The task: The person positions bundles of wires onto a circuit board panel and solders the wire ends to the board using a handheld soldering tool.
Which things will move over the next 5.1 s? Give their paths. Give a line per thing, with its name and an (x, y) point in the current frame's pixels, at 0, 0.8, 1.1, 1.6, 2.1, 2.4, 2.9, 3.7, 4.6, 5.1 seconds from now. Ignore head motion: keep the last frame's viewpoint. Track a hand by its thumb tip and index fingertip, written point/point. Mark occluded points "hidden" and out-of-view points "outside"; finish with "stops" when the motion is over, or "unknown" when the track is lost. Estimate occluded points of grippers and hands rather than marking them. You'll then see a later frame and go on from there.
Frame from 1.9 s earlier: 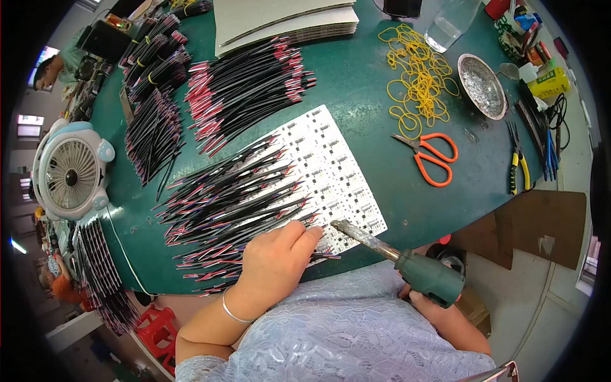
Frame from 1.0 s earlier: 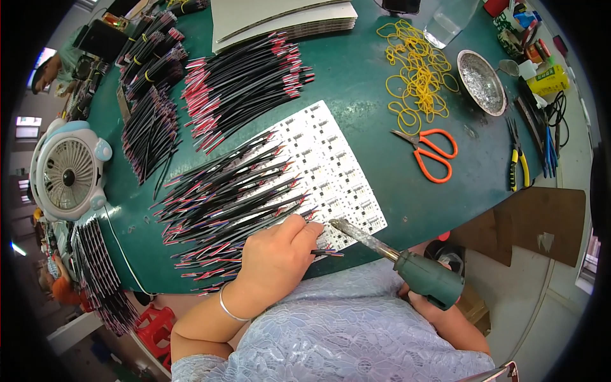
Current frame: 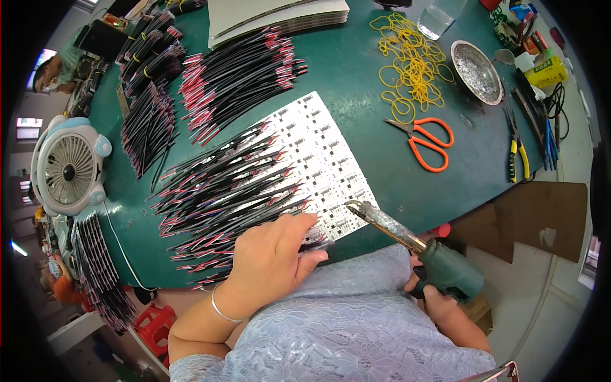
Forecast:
green soldering gun: (435, 258) (408, 270) (421, 271) (412, 270) (440, 262) (465, 221) (452, 195) (466, 197) (460, 147) (475, 110)
bunch of black wires with red and white tips: hidden hidden hidden hidden hidden hidden hidden (124, 65) (111, 129) (223, 142)
left hand: (314, 245)/(313, 220) (309, 248)/(315, 234) (311, 245)/(314, 236) (310, 246)/(319, 238) (309, 249)/(318, 240) (299, 245)/(311, 239) (199, 78)/(201, 64) (139, 51)/(140, 40) (117, 118)/(113, 109) (252, 141)/(265, 122)
right hand: (417, 290)/(416, 261) (404, 292)/(402, 279) (407, 295)/(403, 285) (404, 296)/(400, 285) (424, 291)/(420, 264) (446, 259)/(446, 225) (440, 231)/(432, 204) (453, 232)/(448, 202) (458, 188)/(446, 161) (473, 153)/(460, 114)

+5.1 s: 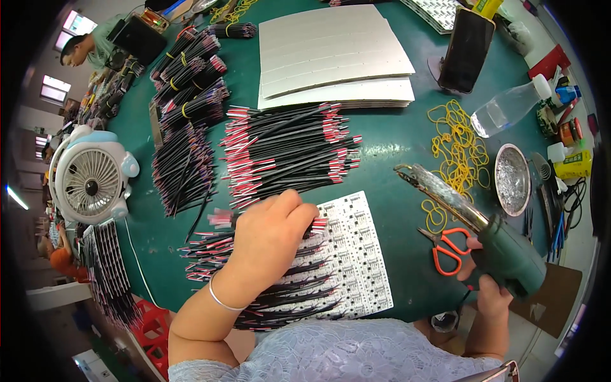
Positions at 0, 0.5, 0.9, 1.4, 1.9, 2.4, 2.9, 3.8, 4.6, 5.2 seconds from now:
green soldering gun: (496, 239) (465, 187) (443, 237) (419, 250) (415, 252) (427, 249) (416, 257) (414, 261) (456, 252) (440, 267)
bunch of black wires with red and white tips: (267, 223) (284, 223) (286, 228) (286, 231) (286, 230) (285, 224) (285, 224) (285, 222) (276, 225) (284, 242)
left hand: (294, 225)/(311, 213) (326, 232)/(338, 210) (320, 230)/(327, 215) (321, 229)/(326, 219) (322, 228)/(325, 220) (317, 227)/(329, 215) (318, 228)/(330, 215) (318, 225)/(328, 218) (313, 231)/(324, 214) (319, 243)/(326, 231)
right hand: (480, 281)/(483, 234) (462, 228)/(457, 192) (438, 270)/(433, 235) (411, 283)/(414, 257) (410, 286)/(409, 266) (420, 286)/(425, 249) (408, 288)/(411, 271) (409, 289)/(412, 266) (439, 286)/(449, 248) (428, 296)/(430, 262)

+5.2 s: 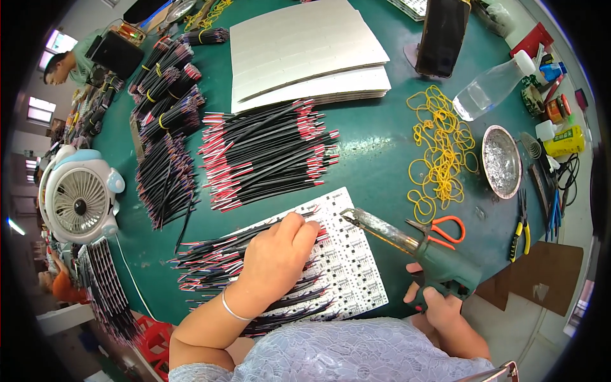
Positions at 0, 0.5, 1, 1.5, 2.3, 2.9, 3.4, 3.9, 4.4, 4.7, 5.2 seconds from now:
green soldering gun: (433, 259) (424, 261) (415, 262) (409, 263) (419, 265) (413, 269) (414, 270) (410, 275) (450, 251) (442, 284) (423, 286)
bunch of black wires with red and white tips: (269, 246) (273, 254) (274, 253) (275, 253) (276, 251) (275, 250) (276, 250) (277, 249) (269, 285) (277, 271) (288, 263)
left hand: (305, 244)/(311, 232) (314, 245)/(316, 236) (309, 246)/(317, 234) (309, 245)/(319, 230) (302, 245)/(319, 231) (314, 244)/(319, 230) (306, 244)/(320, 233) (306, 243)/(319, 234) (303, 275)/(319, 255) (312, 264)/(321, 250) (319, 256)/(328, 245)
right hand: (423, 290)/(422, 255) (415, 296)/(416, 258) (411, 295)/(410, 267) (403, 295)/(403, 275) (411, 295)/(409, 283) (403, 300)/(402, 283) (409, 300)/(404, 278) (399, 303)/(397, 285) (439, 288)/(437, 249) (426, 322)/(426, 287) (409, 316)/(404, 298)

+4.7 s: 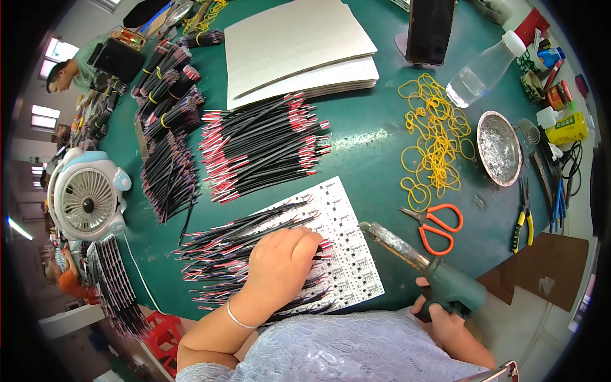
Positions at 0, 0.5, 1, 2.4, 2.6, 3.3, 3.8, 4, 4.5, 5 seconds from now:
green soldering gun: (441, 275) (422, 276) (425, 273) (417, 276) (415, 276) (414, 276) (479, 262) (535, 247) (421, 276) (412, 281)
bunch of black wires with red and white tips: (275, 259) (287, 252) stops
right hand: (424, 314)/(425, 278) (408, 307)/(402, 288) (410, 303)/(405, 286) (407, 302)/(401, 285) (405, 305)/(401, 288) (400, 306)/(399, 289) (455, 292)/(462, 264) (511, 272)/(521, 250) (407, 307)/(405, 286) (399, 308)/(399, 293)

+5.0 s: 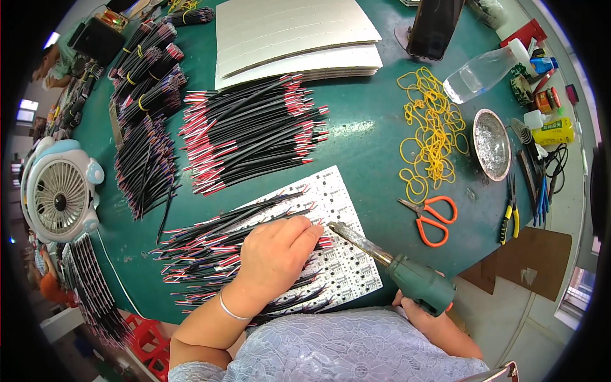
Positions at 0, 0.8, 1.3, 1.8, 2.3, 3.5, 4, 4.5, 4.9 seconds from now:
green soldering gun: (405, 272) (440, 268) (414, 280) (418, 277) (409, 278) (406, 283) (415, 286) (405, 289) (442, 277)
bunch of black wires with red and white tips: (273, 251) (267, 279) (277, 273) (279, 275) (281, 268) (280, 267) stops
left hand: (303, 242)/(316, 231) (300, 266)/(315, 253) (307, 258)/(322, 243) (312, 261)/(319, 246) (315, 255)/(323, 244) (317, 253)/(324, 245) (316, 255)/(323, 243) (310, 254)/(323, 246) (307, 259)/(321, 245)
right hand: (393, 300)/(393, 285) (420, 297)/(412, 271) (404, 303)/(399, 288) (406, 303)/(400, 288) (399, 301)/(397, 289) (398, 308)/(397, 296) (400, 310)/(398, 295) (400, 307)/(397, 294) (421, 308)/(417, 279)

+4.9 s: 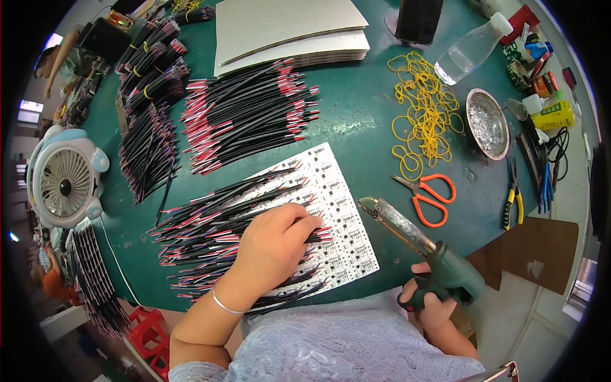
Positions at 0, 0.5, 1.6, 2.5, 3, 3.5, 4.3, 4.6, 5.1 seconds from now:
green soldering gun: (444, 262) (414, 280) (420, 287) (414, 290) (412, 284) (406, 285) (439, 284) (438, 281) (427, 289)
bunch of black wires with red and white tips: (273, 242) (279, 263) (281, 260) (280, 257) (280, 253) (279, 255) (268, 250) (267, 285) (284, 272)
left hand: (303, 239)/(316, 224) (307, 254)/(321, 237) (307, 250)/(318, 239) (313, 248)/(321, 236) (302, 246)/(323, 237) (310, 248)/(323, 241) (299, 258)/(315, 241) (300, 279)/(317, 260) (313, 262)/(327, 252)
right hand: (422, 294)/(418, 265) (398, 299)/(396, 281) (398, 299)/(396, 283) (395, 305)/(395, 294) (400, 304)/(397, 293) (396, 303)/(390, 289) (418, 305)/(417, 279) (419, 310)/(415, 277) (412, 305)/(406, 300)

